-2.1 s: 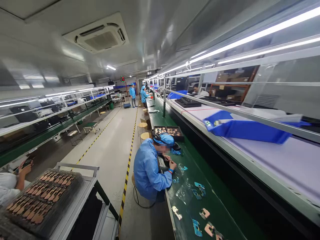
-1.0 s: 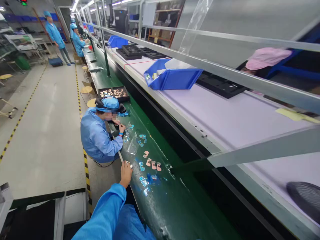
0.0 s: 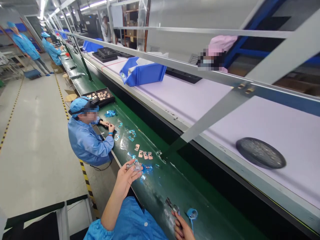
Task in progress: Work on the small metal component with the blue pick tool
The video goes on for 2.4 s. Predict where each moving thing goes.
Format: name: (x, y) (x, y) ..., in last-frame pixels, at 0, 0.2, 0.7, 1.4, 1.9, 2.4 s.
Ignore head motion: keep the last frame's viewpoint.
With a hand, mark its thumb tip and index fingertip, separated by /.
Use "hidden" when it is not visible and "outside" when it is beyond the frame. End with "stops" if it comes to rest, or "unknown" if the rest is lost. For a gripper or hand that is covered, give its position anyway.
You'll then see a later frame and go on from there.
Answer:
small metal-shielded circuit board: (134, 167) (154, 208) hidden hidden hidden hidden
blue tweezer-like pick tool: (174, 211) (174, 212) (181, 223) (179, 225) (178, 224) (183, 226)
left hand: (135, 167)/(134, 161) (140, 176)/(138, 169) (157, 209)/(152, 193) (161, 224)/(153, 211) (163, 231)/(153, 223) (164, 235)/(152, 225)
right hand: (176, 211)/(171, 213) (177, 214)/(172, 213) (182, 225)/(179, 225) (180, 223)/(178, 225) (178, 222)/(176, 224) (184, 226)/(181, 226)

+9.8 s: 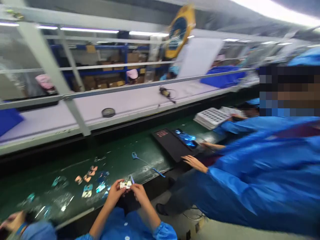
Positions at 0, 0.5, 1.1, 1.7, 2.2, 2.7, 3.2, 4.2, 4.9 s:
small metal-shielded circuit board: (126, 185) (102, 165) (115, 156) (142, 141) (145, 142) (146, 142) (147, 143) (147, 146) (150, 148)
blue tweezer-like pick tool: (133, 181) (111, 154) (142, 145) (161, 134) (161, 145) (162, 145) (163, 146) (163, 149) (167, 147)
left hand: (130, 184)/(127, 182) (105, 169)/(101, 164) (119, 162)/(111, 156) (149, 149)/(138, 140) (155, 149)/(142, 141) (157, 149)/(143, 140) (157, 150)/(144, 141) (158, 152)/(143, 145) (161, 156)/(146, 141)
right hand: (126, 181)/(127, 186) (107, 161)/(109, 168) (145, 141)/(140, 150) (158, 139)/(154, 134) (158, 148)/(160, 144) (159, 148)/(159, 144) (161, 149)/(161, 145) (161, 153)/(161, 147) (164, 151)/(162, 148)

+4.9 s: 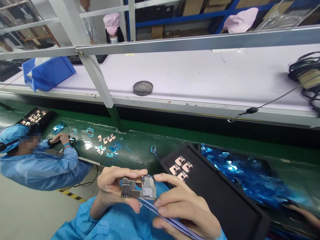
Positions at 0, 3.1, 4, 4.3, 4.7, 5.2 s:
small metal-shielded circuit board: (138, 188) (137, 196) (134, 195) (130, 196) (133, 193) (127, 172)
blue tweezer-like pick tool: (169, 219) (173, 225) (168, 225) (169, 223) (170, 221) (153, 177)
left hand: (144, 220)/(138, 175) (141, 230)/(134, 184) (138, 225)/(131, 183) (135, 223)/(128, 180) (131, 228)/(123, 184) (129, 179)/(125, 161)
right hand: (158, 219)/(158, 212) (152, 165)/(152, 164) (158, 211)/(158, 211) unknown

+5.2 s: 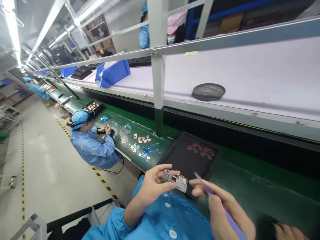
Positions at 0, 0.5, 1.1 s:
small metal-shielded circuit board: (174, 181) (153, 174) (131, 148)
blue tweezer-like pick tool: (220, 205) (171, 182) (141, 150)
left hand: (178, 190)/(172, 167) (152, 175)/(148, 168) (129, 149)/(127, 150)
right hand: (204, 194)/(196, 186) (157, 172)/(162, 177) (133, 147)/(136, 150)

